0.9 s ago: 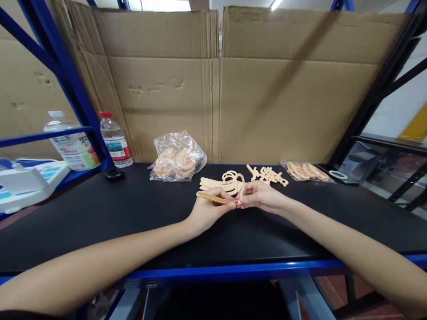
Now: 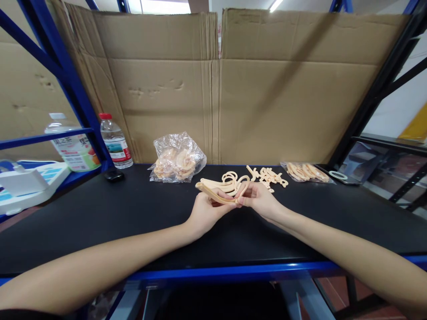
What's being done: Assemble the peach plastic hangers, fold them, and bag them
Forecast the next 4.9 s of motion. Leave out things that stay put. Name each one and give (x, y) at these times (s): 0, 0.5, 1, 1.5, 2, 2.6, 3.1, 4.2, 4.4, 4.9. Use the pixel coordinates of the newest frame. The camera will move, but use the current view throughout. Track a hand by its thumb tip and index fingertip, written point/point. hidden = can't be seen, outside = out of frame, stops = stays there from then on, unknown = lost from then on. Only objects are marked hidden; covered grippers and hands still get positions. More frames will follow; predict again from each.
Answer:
peach plastic hanger arm: (214, 196) (213, 189) (213, 187) (213, 186) (209, 187) (211, 190) (212, 191) (207, 183) (203, 179) (221, 199)
peach plastic hanger hook: (243, 185) (236, 187) (231, 183) (232, 182) (228, 181) hidden hidden hidden (217, 166) (240, 181)
peach plastic hanger arm: hidden hidden hidden (255, 169) (240, 166) (247, 177) (241, 181) (247, 178) (253, 176) (255, 198)
left hand: (239, 205)/(233, 202) (237, 201)/(228, 198) (236, 199)/(231, 196) (236, 197)/(232, 195) (235, 197)/(230, 194) (236, 201)/(230, 198) (236, 206)/(232, 203) (231, 195)/(224, 193) (221, 180)/(215, 180) (213, 197)/(212, 194)
right hand: (233, 202)/(239, 198) (231, 198)/(235, 202) (258, 172)/(253, 173) (254, 171)/(250, 173) (250, 168)/(246, 169) (237, 195)/(235, 191) (237, 200)/(231, 195) (234, 195)/(236, 189) (252, 178)/(255, 174) (265, 196)/(266, 192)

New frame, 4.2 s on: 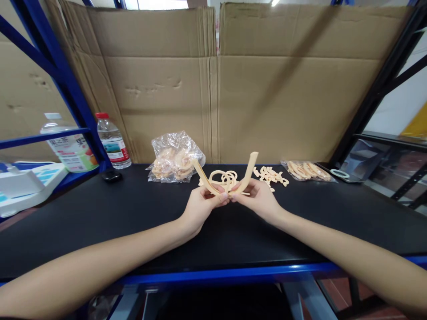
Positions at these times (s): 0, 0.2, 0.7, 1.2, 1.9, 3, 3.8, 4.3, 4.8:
peach plastic hanger arm: (206, 183) (203, 178) (222, 200) (220, 195) (222, 200) (208, 188) (217, 185) (222, 182) (220, 185)
peach plastic hanger hook: hidden (216, 165) (240, 180) (240, 174) (240, 182) hidden hidden hidden hidden
peach plastic hanger arm: (247, 177) (254, 175) (256, 198) (254, 196) (254, 200) hidden hidden (244, 183) (252, 187)
peach plastic hanger: (238, 189) (238, 189) (238, 189) (238, 189) (237, 190) (218, 181) (229, 177) (234, 175) (236, 177)
peach plastic hanger: hidden hidden (232, 183) (232, 183) (233, 183) (216, 174) (230, 171) (233, 170) (234, 172)
left hand: (231, 195)/(224, 193) (220, 179)/(214, 180) (213, 197)/(211, 194) (212, 194)/(211, 196) (218, 195)/(221, 190) (222, 200)/(210, 181) (233, 187)/(222, 173) (227, 185)/(223, 172) (216, 192)/(220, 183)
right hand: (233, 195)/(236, 189) (252, 177)/(255, 173) (266, 196)/(267, 191) (263, 198)/(264, 194) (259, 190)/(253, 182) (219, 189)/(225, 173) (233, 181)/(235, 168) (236, 186)/(241, 168) (272, 168)/(268, 169)

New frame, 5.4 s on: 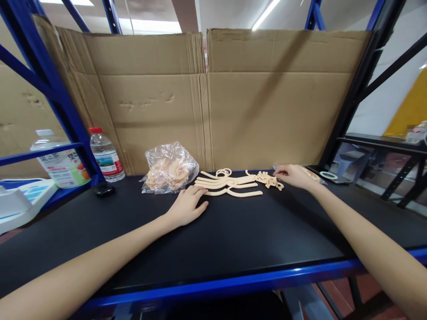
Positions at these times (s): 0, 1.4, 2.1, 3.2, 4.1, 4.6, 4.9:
peach plastic hanger hook: hidden hidden hidden (226, 166) (220, 169) stops
curved peach hanger extension: hidden hidden hidden (262, 168) (263, 173) (262, 182) (263, 183)
right hand: (279, 175)/(275, 178) (265, 182)/(262, 186) (276, 171)/(273, 174) (270, 162)/(267, 162) (252, 188)/(253, 185) (256, 190)/(258, 190) (255, 192)/(259, 192)

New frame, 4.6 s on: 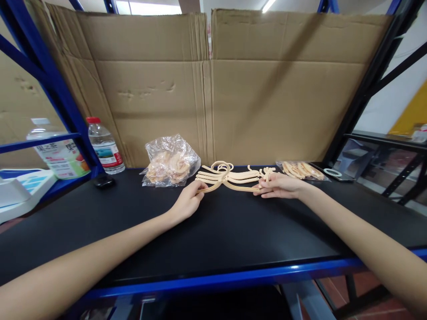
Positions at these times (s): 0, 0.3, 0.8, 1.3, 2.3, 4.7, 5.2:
peach plastic hanger arm: (211, 188) (211, 190) (212, 189) (210, 187) (205, 180) (209, 196) (208, 196)
peach plastic hanger hook: (221, 164) (222, 166) (224, 167) (221, 158) (216, 158) (223, 183) (223, 183)
curved peach hanger extension: (266, 177) (266, 178) (266, 179) (265, 180) (270, 180) (275, 193) (275, 194)
left hand: (202, 194)/(207, 192) (201, 195)/(207, 193) (201, 194)/(207, 193) (201, 192)/(206, 191) (200, 186)/(203, 184) (201, 198)/(204, 197) (202, 195)/(208, 191)
right hand: (259, 185)/(261, 186) (258, 187)/(262, 187) (257, 190)/(263, 188) (255, 190)/(260, 188) (268, 179)/(265, 177) unknown

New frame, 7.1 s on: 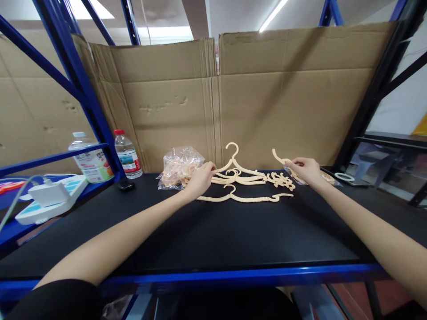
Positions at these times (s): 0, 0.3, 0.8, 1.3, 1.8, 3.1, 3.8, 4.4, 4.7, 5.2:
peach plastic hanger: (232, 162) (229, 177) (230, 187) (230, 190) (231, 194) (229, 183) (224, 178) (234, 197) stops
curved peach hanger extension: (280, 159) (278, 168) (284, 179) (277, 188) (274, 188) (279, 177) (288, 168) (284, 197) stops
left hand: (213, 172)/(216, 172) (210, 191)/(217, 190) (209, 200)/(212, 200) (209, 201)/(213, 201) (210, 201)/(214, 201) (210, 200)/(214, 199) (207, 193)/(212, 194) (208, 202)/(212, 204) (208, 200)/(210, 203) (206, 198)/(210, 199)
right hand: (285, 163)/(289, 169) (270, 183)/(274, 184) (272, 191)/(272, 191) (271, 194)/(275, 196) (268, 196)/(273, 198) (264, 191)/(272, 190) (280, 174)/(279, 173) (282, 201)/(284, 200) (280, 198)/(282, 198) (281, 197)/(281, 196)

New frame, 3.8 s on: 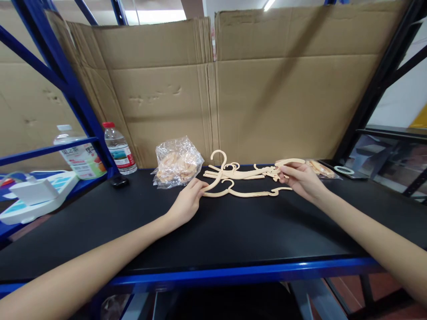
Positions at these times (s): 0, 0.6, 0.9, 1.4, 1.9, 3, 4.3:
peach plastic hanger: (222, 173) (232, 192) stops
curved peach hanger extension: (288, 162) (282, 192) (282, 190) (282, 190) (284, 190) stops
left hand: (204, 189)/(209, 190) (205, 198)/(208, 200) (204, 196)/(207, 199) (203, 194)/(207, 194) (203, 193)/(206, 194) (202, 194)/(207, 188) (216, 181)/(220, 178)
right hand: (280, 168)/(279, 167) (280, 196)/(282, 194) (279, 193)/(281, 193) (280, 192)/(280, 191) (275, 200)/(271, 194) (281, 173)/(278, 170) (275, 175)/(284, 179)

